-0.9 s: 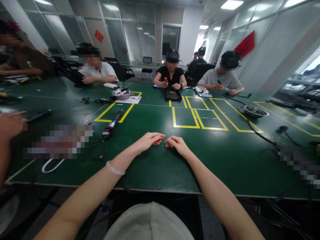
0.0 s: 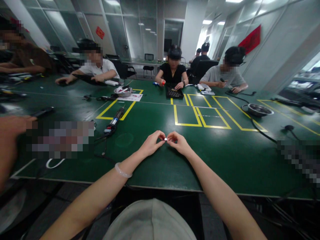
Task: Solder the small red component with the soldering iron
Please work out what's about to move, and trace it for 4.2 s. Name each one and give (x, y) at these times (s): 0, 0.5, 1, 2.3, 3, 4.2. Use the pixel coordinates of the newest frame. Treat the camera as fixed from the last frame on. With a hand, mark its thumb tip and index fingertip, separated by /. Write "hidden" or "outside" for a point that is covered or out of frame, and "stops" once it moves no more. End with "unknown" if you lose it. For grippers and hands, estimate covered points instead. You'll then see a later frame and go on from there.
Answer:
black corded soldering iron with blue label: (115, 121) (115, 121) (117, 120) (167, 128) (168, 127) (123, 121)
left hand: (165, 142)/(166, 139) (135, 126)/(133, 123) (119, 131)/(113, 127) (168, 143)/(165, 135) (170, 140)/(164, 135) (123, 131)/(120, 123)
right hand: (168, 142)/(168, 139) (169, 141)/(170, 138) (169, 143)/(167, 139) (170, 141)/(169, 140) (175, 137)/(172, 137) (173, 139)/(170, 139)

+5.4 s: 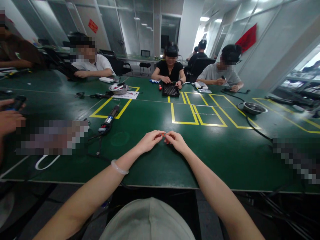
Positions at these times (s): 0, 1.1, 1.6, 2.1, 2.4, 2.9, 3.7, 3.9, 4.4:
black corded soldering iron with blue label: (110, 119) (110, 119) (110, 119) (111, 118) (124, 121) (158, 125) (162, 127) stops
left hand: (163, 137)/(166, 134) (162, 140)/(162, 138) (138, 126)/(136, 119) (113, 131)/(104, 125) (128, 134)/(120, 128) (158, 140)/(154, 134) (164, 141)/(158, 135) (165, 138)/(158, 134) (163, 138)/(161, 129)

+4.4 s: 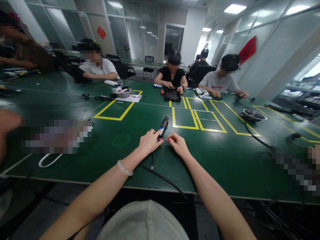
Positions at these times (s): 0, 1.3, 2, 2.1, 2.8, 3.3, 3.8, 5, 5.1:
black corded soldering iron with blue label: (162, 129) (118, 119) (117, 119) (117, 119) (117, 119) (117, 119) (117, 119) (153, 125) (158, 127)
left hand: (164, 141)/(162, 131) (118, 131)/(112, 127) (165, 137)/(168, 137) (166, 139)/(169, 138) (164, 142)/(167, 137) (164, 142)/(164, 141) (150, 131)/(151, 130) (153, 140)/(147, 134) (158, 142)/(153, 136)
right hand: (170, 139)/(168, 139) (169, 141)/(167, 140) (168, 138)/(166, 141) (168, 136)/(166, 142) (166, 142)/(166, 141) stops

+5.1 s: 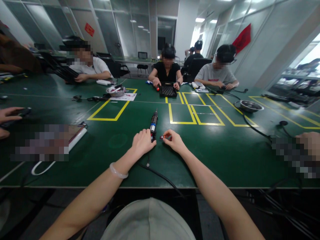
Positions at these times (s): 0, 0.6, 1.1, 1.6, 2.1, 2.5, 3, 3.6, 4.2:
black corded soldering iron with blue label: (154, 125) (160, 127) (160, 127) (159, 126) (132, 125) (112, 120) stops
left hand: (155, 140)/(150, 135) (159, 142)/(157, 135) (161, 139)/(156, 134) (158, 139)/(155, 131) (131, 135)/(126, 126) (112, 130)/(107, 122) (110, 129)/(107, 128) (162, 136)/(165, 132) (161, 140)/(166, 134)

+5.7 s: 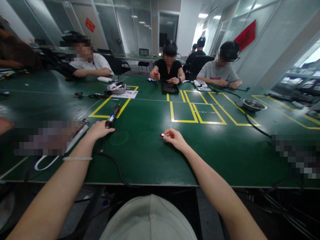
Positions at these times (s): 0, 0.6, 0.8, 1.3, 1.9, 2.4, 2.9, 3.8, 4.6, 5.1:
black corded soldering iron with blue label: (113, 117) (145, 123) (156, 125) (159, 125) (159, 125) (160, 125) (159, 124) (108, 116) (107, 117) (105, 118)
left hand: (115, 129)/(108, 124) (148, 138)/(141, 133) (158, 141)/(152, 135) (160, 142)/(156, 135) (161, 141)/(156, 134) (160, 139)/(155, 132) (157, 139)/(154, 131) (109, 129)/(102, 123) (109, 129)/(102, 126) (131, 126)/(131, 126)

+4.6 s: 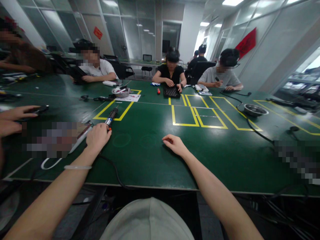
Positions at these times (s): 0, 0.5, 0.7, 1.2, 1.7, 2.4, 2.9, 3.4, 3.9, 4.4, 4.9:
small red component: hidden hidden (156, 133) (164, 140) stops
left hand: (112, 131)/(106, 128) (133, 128)/(133, 128) (157, 132)/(159, 131) (163, 140)/(167, 136) (164, 142)/(164, 136) (163, 142)/(163, 138) (162, 140)/(162, 138) (163, 142)/(162, 139) (162, 142)/(162, 139) (144, 128)/(145, 125) (113, 131)/(106, 126)

